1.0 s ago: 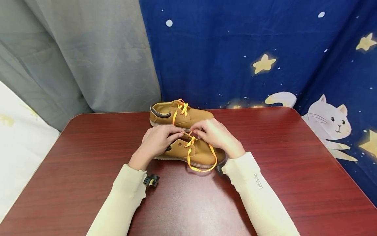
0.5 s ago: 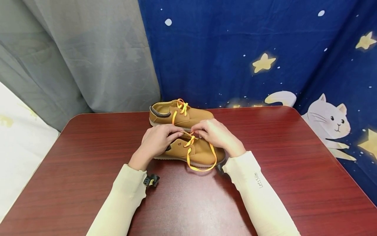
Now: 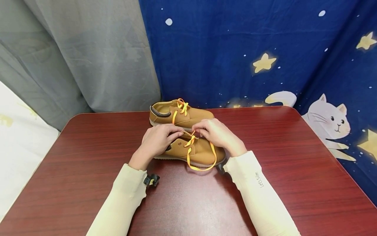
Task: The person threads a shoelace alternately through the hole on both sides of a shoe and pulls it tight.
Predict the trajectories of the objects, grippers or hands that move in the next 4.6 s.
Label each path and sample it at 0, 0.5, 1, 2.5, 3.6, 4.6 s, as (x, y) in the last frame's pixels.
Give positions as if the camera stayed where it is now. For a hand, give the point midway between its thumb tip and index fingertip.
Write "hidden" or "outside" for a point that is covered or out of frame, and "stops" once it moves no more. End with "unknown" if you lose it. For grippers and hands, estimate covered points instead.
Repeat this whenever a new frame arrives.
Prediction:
right hand: (191, 131) (188, 133) (188, 133) (186, 129) (185, 129) (183, 132)

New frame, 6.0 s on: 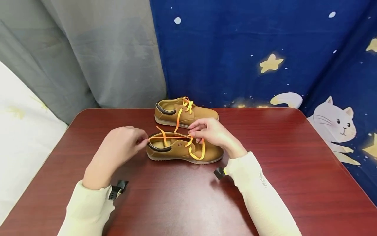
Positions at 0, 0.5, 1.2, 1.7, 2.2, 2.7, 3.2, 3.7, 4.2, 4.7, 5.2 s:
yellow-orange shoelace: (188, 140) (178, 139) (165, 143) (161, 146) (159, 147) (159, 149) (160, 150) (160, 151) (160, 147) (174, 131) (177, 131)
left hand: (141, 142) (126, 149) (106, 164) (96, 178) (88, 190) (110, 185) (120, 181) (122, 179) (145, 146) (172, 134) (175, 134)
right hand: (187, 133) (185, 128) (190, 138) (188, 139) (188, 139) (188, 139) (188, 139) (188, 139) (184, 139) (180, 145) (180, 145)

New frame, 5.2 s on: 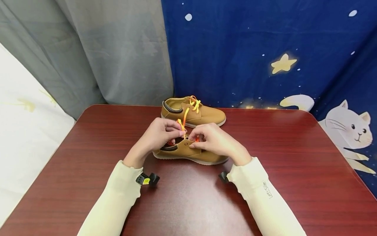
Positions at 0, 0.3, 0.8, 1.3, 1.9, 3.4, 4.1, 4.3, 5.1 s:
yellow-orange shoelace: (183, 131) (185, 133) (186, 135) (183, 133) (180, 140) (171, 148) (163, 152) (164, 153) (172, 155)
left hand: (181, 134) (181, 138) (180, 141) (178, 147) (169, 147) (173, 144) (173, 145) (173, 146) (157, 132)
right hand: (186, 145) (186, 146) (187, 148) (185, 148) (170, 157) (121, 169) (96, 190) (98, 190) (139, 197)

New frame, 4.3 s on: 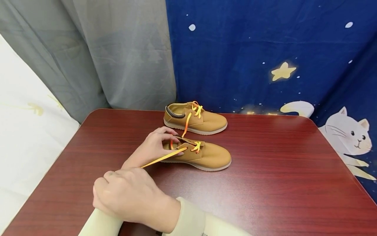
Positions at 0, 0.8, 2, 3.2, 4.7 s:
yellow-orange shoelace: (168, 156) (175, 158) (180, 153) (181, 153) (183, 151)
left hand: (176, 149) (161, 136) (166, 116) (185, 144) (181, 135)
right hand: (106, 191) (143, 200) (190, 142) (190, 137) (190, 128)

